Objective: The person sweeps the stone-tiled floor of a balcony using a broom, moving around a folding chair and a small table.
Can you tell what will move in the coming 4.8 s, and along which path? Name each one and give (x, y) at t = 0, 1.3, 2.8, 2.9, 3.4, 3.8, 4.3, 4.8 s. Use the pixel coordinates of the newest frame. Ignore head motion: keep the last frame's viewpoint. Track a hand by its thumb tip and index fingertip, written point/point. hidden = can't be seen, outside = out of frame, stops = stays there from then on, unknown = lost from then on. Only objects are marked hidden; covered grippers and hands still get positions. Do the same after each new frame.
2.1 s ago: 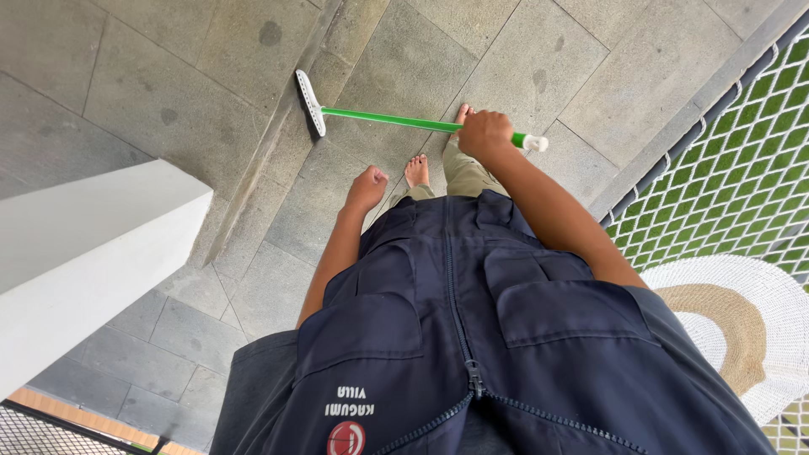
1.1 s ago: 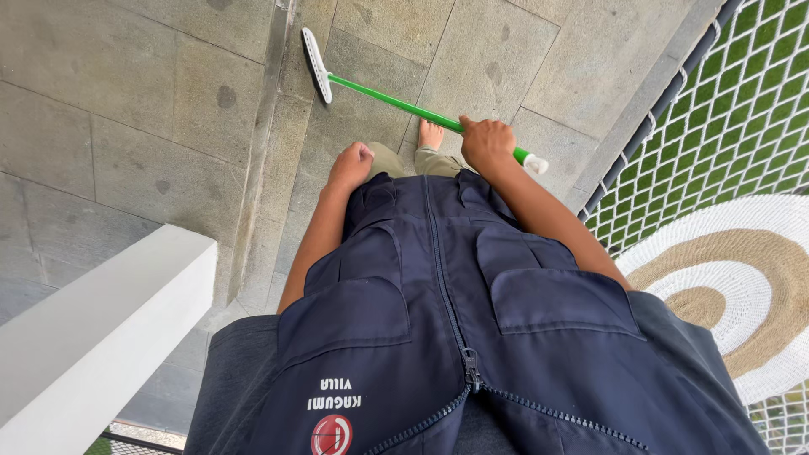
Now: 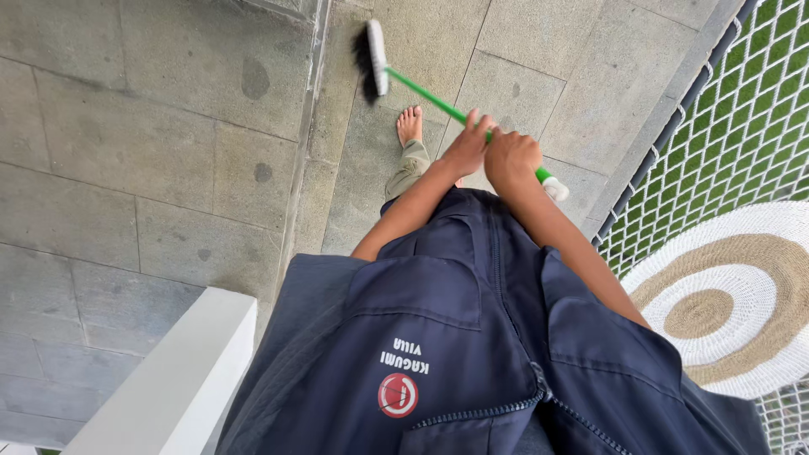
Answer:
green-handled broom: (442, 105) (533, 23) (730, 40) (717, 39) (622, 76) (737, 118) (777, 181) (775, 125)
left hand: (494, 141)/(496, 127) (531, 95)/(537, 75) (685, 113)/(676, 98) (671, 117)/(664, 103) (612, 139)/(598, 129) (687, 170)/(675, 157) (718, 220)/(715, 207) (715, 170)/(714, 158)
right hand: (496, 149)/(498, 136) (585, 149)/(597, 123) (721, 113)/(728, 103) (734, 126)/(737, 111) (672, 147)/(673, 147) (773, 215)/(776, 209) (800, 257)/(808, 251) outside

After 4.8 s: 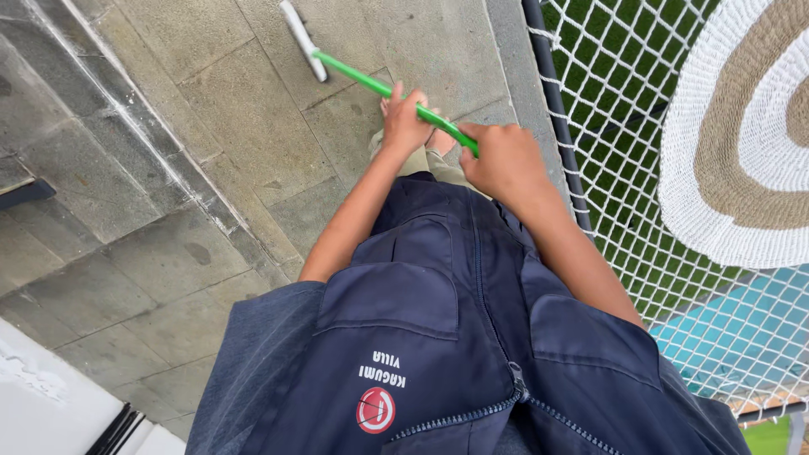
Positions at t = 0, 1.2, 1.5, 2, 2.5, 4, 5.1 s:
green-handled broom: (378, 86) outside outside outside outside outside outside
left hand: (436, 113)/(422, 107) (344, 23)/(332, 14) outside outside outside outside outside
right hand: (468, 152)/(462, 127) (354, 7)/outside (381, 2)/outside outside outside outside outside

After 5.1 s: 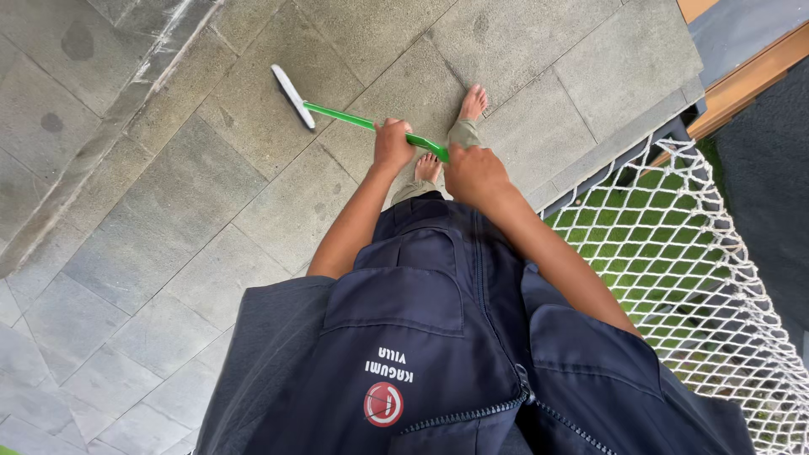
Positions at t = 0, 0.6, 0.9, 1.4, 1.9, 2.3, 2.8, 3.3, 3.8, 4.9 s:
green-handled broom: (363, 123) outside (371, 17) outside outside outside outside outside outside outside
left hand: (413, 137)/(412, 135) (537, 19)/(533, 14) (421, 39)/(411, 5) outside outside outside outside outside outside outside
right hand: (447, 165)/(457, 155) (572, 26)/(598, 21) (483, 22)/outside outside outside outside outside outside outside outside

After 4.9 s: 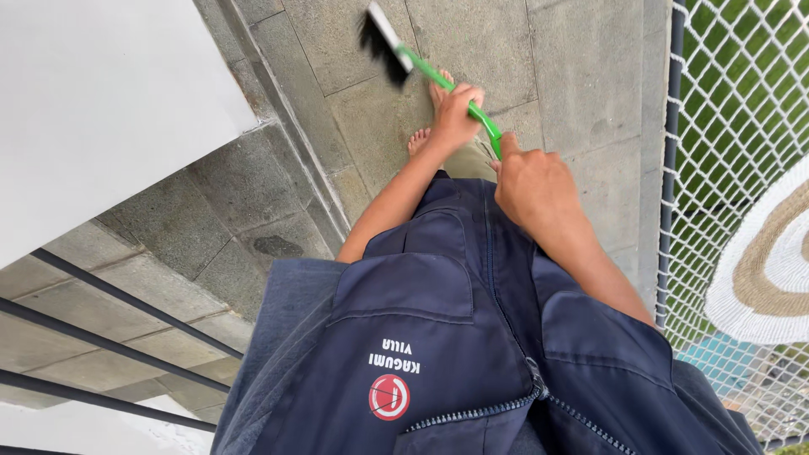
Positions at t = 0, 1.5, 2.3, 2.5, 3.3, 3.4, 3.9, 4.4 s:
green-handled broom: (445, 85) (729, 141) (646, 60) outside outside outside outside outside
left hand: (474, 114)/(472, 111) (691, 169)/(695, 168) (623, 97)/(623, 95) (717, 42)/(719, 38) outside outside outside outside
right hand: (492, 166)/(509, 148) (803, 233)/outside (749, 123)/(768, 117) (769, 82)/(799, 72) outside outside outside outside

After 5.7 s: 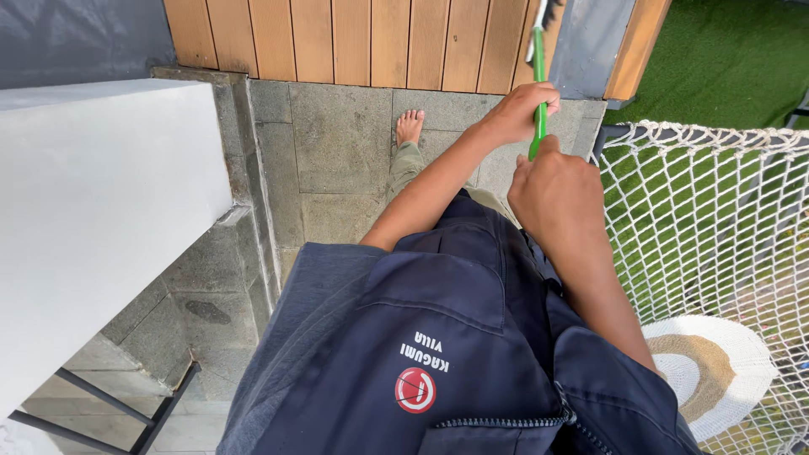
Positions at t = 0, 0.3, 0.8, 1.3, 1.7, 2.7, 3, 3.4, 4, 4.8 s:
green-handled broom: (540, 73) (379, 69) (478, 9) (557, 39) (512, 93) (680, 231) (695, 268) (671, 272) (730, 285) (661, 406)
left hand: (546, 116)/(542, 110) (423, 106)/(423, 101) (487, 67)/(488, 61) (549, 114)/(553, 109) (503, 134)/(506, 132) (604, 225)/(613, 227) (616, 265)/(623, 269) (601, 259)/(603, 264) (642, 279)/(651, 282) (606, 381)/(614, 384)
right hand: (520, 162)/(543, 157) (472, 142)/(476, 123) (486, 108)/(507, 104) (598, 166)/(610, 146) (566, 180)/(573, 170) (690, 301)/(681, 299) (703, 358)/(696, 353) (690, 318)/(676, 317) (759, 356)/(743, 352) (667, 449)/(655, 449)

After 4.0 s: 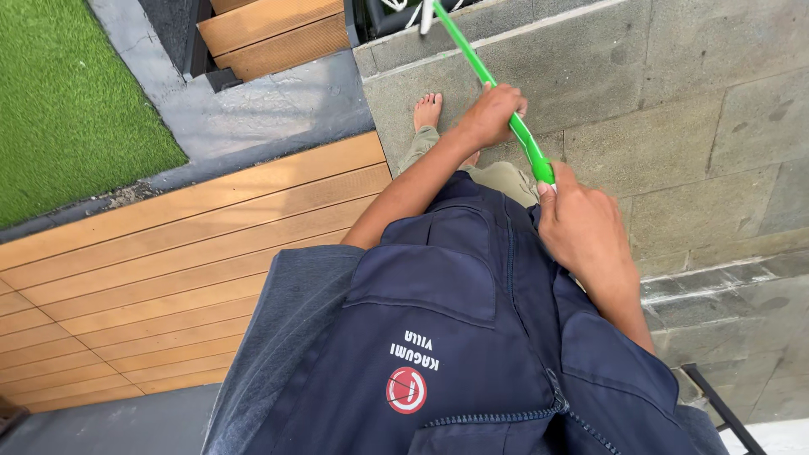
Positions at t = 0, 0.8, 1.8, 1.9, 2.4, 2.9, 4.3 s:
green-handled broom: (483, 73) (777, 42) outside outside outside outside outside
left hand: (512, 126)/(513, 118) (720, 98)/(728, 89) outside outside outside outside outside
right hand: (545, 189)/(552, 173) outside outside outside outside outside outside

